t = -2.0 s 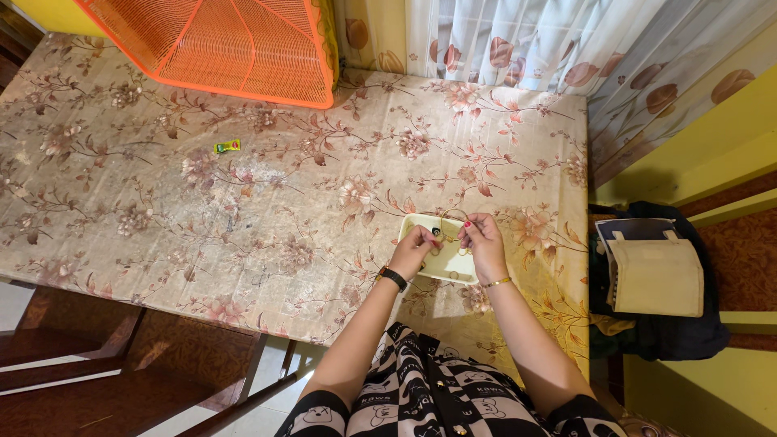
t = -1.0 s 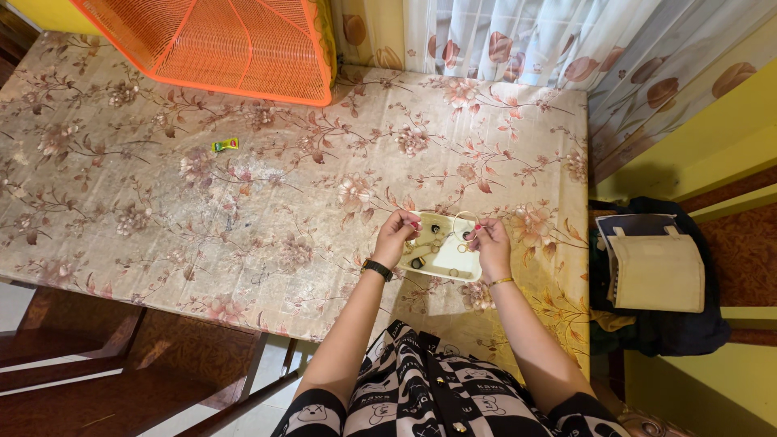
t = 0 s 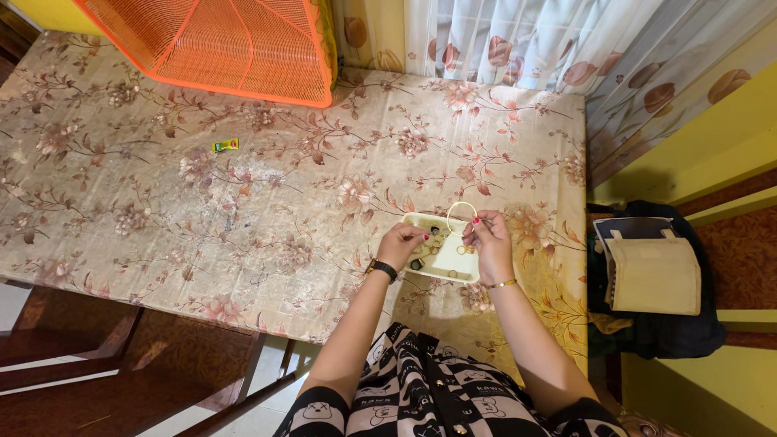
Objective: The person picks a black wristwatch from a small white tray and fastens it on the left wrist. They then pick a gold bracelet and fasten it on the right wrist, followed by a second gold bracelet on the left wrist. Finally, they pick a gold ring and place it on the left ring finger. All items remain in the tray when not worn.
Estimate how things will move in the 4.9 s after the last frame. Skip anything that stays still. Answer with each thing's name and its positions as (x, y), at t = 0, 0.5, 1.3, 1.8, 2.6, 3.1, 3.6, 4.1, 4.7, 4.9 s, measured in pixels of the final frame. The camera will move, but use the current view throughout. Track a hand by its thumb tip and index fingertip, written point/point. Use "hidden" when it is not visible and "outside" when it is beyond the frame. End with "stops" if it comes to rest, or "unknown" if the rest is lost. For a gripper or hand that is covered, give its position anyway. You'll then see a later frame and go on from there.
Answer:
gold hoop bangle: (461, 217) (473, 217) (487, 233) hidden hidden hidden hidden hidden hidden hidden
left hand: (425, 239)/(426, 235) (413, 239)/(409, 238) (413, 225)/(413, 226) (427, 224)/(429, 223) (414, 246)/(413, 242) (429, 255)/(428, 251) (419, 247)/(416, 246) (421, 248)/(419, 247) (418, 244)/(423, 238) (417, 242)/(422, 235)
right hand: (476, 220)/(476, 216) (488, 219)/(488, 214) (490, 232)/(492, 227) (432, 256)/(431, 238) (442, 256)/(440, 247) (440, 250)/(437, 245) (444, 248)/(442, 244) (435, 253)/(436, 247) (439, 246)/(439, 239) (439, 246)/(437, 241)

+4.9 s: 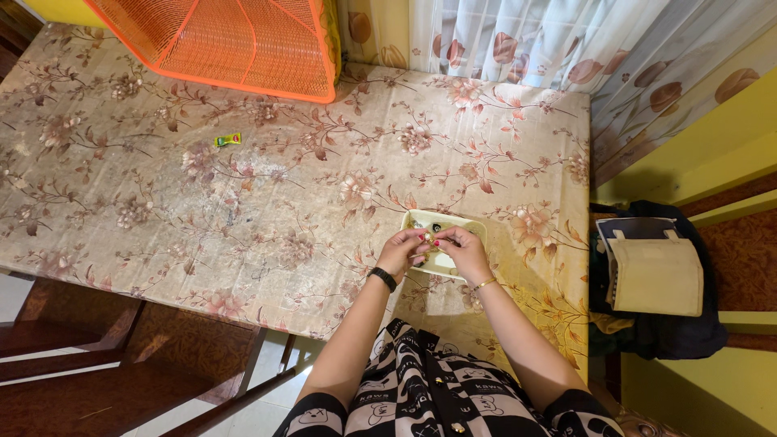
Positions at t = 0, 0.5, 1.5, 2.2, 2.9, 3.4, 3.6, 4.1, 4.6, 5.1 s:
thin gold chain bracelet: hidden hidden hidden hidden hidden hidden (417, 238) (424, 237) (438, 225) (446, 219)
left hand: (418, 238)/(423, 232) (417, 237)/(423, 230) (411, 230)/(412, 229) (406, 247)/(403, 245) (409, 253)/(409, 251) (406, 249)/(404, 243) (400, 250)/(396, 243) (391, 240)/(394, 235) (428, 245)/(434, 237) (421, 242)/(425, 235)
right hand: (439, 243)/(437, 238) (433, 247)/(433, 242) (439, 244)/(443, 241) (468, 238)/(464, 234) (441, 257)/(442, 255) (419, 246)/(417, 244) (420, 242)/(419, 244) (431, 230)/(431, 228) (448, 205)/(448, 202) (478, 195)/(479, 188)

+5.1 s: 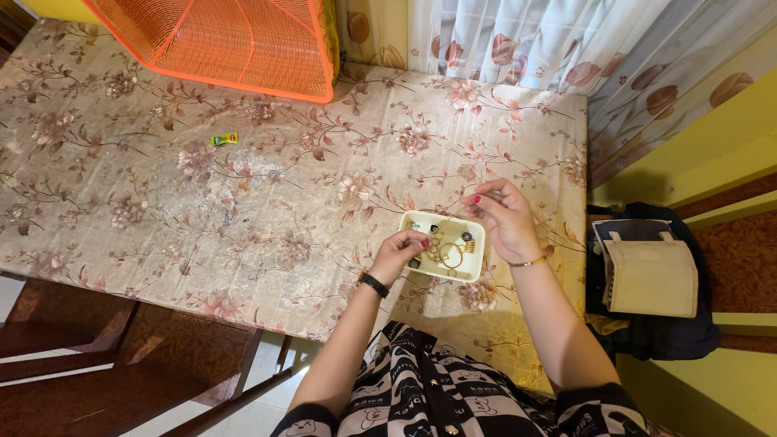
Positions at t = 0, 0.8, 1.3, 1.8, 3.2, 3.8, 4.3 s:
thin gold chain bracelet: (448, 222) (460, 221) (453, 232) (445, 240) (451, 233) (448, 222) (441, 223)
left hand: (422, 245)/(426, 238) (421, 234)/(424, 235) (428, 233)/(429, 233) (436, 235)/(435, 232) (439, 243)/(437, 228) (423, 221)/(429, 217) (395, 227)/(398, 222)
right hand: (480, 199)/(481, 192) (504, 202)/(507, 190) (477, 227)/(471, 221) (453, 239)/(451, 234) (466, 231)/(465, 225) (492, 234)/(484, 217) (491, 220)/(490, 210)

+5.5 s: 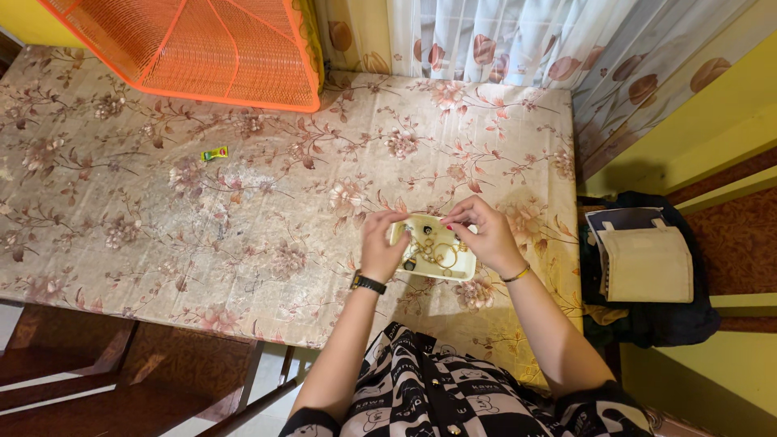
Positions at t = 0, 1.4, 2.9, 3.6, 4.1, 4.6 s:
thin gold chain bracelet: (425, 221) (447, 231) (472, 277) (471, 248) (484, 241) (481, 235)
left hand: (408, 234)/(406, 219) (442, 236)/(439, 234) (471, 250)/(480, 249) (458, 243)/(462, 234) (464, 248)/(468, 242) (462, 244)/(461, 239)
right hand: (452, 225)/(456, 216) (465, 229)/(480, 212) (393, 318)/(397, 312) (451, 195)/(444, 202) (467, 160)/(464, 168) (457, 157)/(453, 163)

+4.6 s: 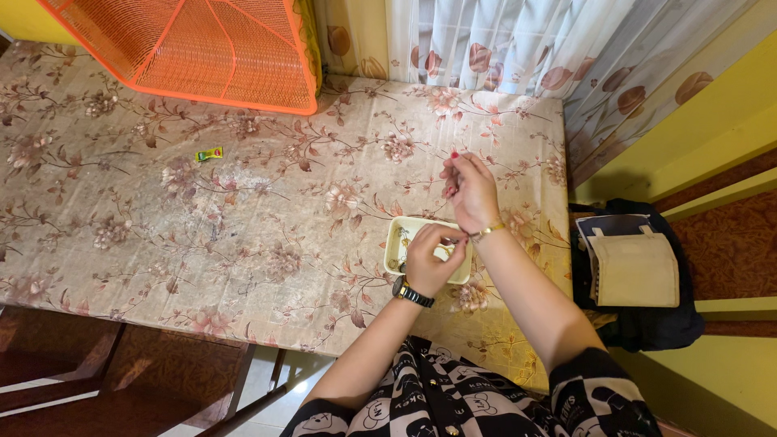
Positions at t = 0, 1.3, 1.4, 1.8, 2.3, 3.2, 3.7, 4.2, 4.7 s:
thin gold chain bracelet: (478, 234) (481, 250) (490, 251) (505, 258) (497, 278) (488, 245) (487, 224) (465, 198) (483, 191)
left hand: (460, 243)/(459, 238) (475, 226)/(475, 219) (481, 234)/(482, 227) (502, 238)/(507, 229) (493, 239)/(500, 235) (460, 216)/(465, 214) (457, 231)/(458, 225) (471, 218)/(468, 216) (476, 212)/(474, 205)
right hand: (455, 158)/(451, 163) (447, 297)/(455, 293) (449, 273)/(457, 270) (435, 234)/(432, 243) (397, 319)/(403, 300) (431, 182)/(440, 143) (427, 183)/(424, 166) (443, 183)/(437, 177) (436, 155)/(438, 137)

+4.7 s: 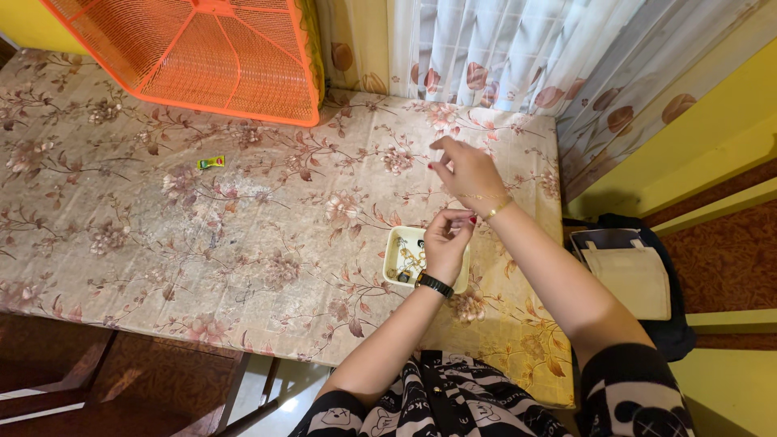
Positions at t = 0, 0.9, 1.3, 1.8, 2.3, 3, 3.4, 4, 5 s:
thin gold chain bracelet: (477, 203) (484, 212) (484, 210) (481, 207) (480, 209) (488, 208) (488, 208) (488, 210) (492, 220)
right hand: (434, 167)/(436, 150) (438, 163)/(435, 156) (436, 160)/(434, 152) (435, 157)/(434, 151) (436, 159)/(435, 154) (438, 160)/(435, 155) (437, 160)/(434, 156) (436, 160)/(433, 157) (457, 152)/(457, 147)

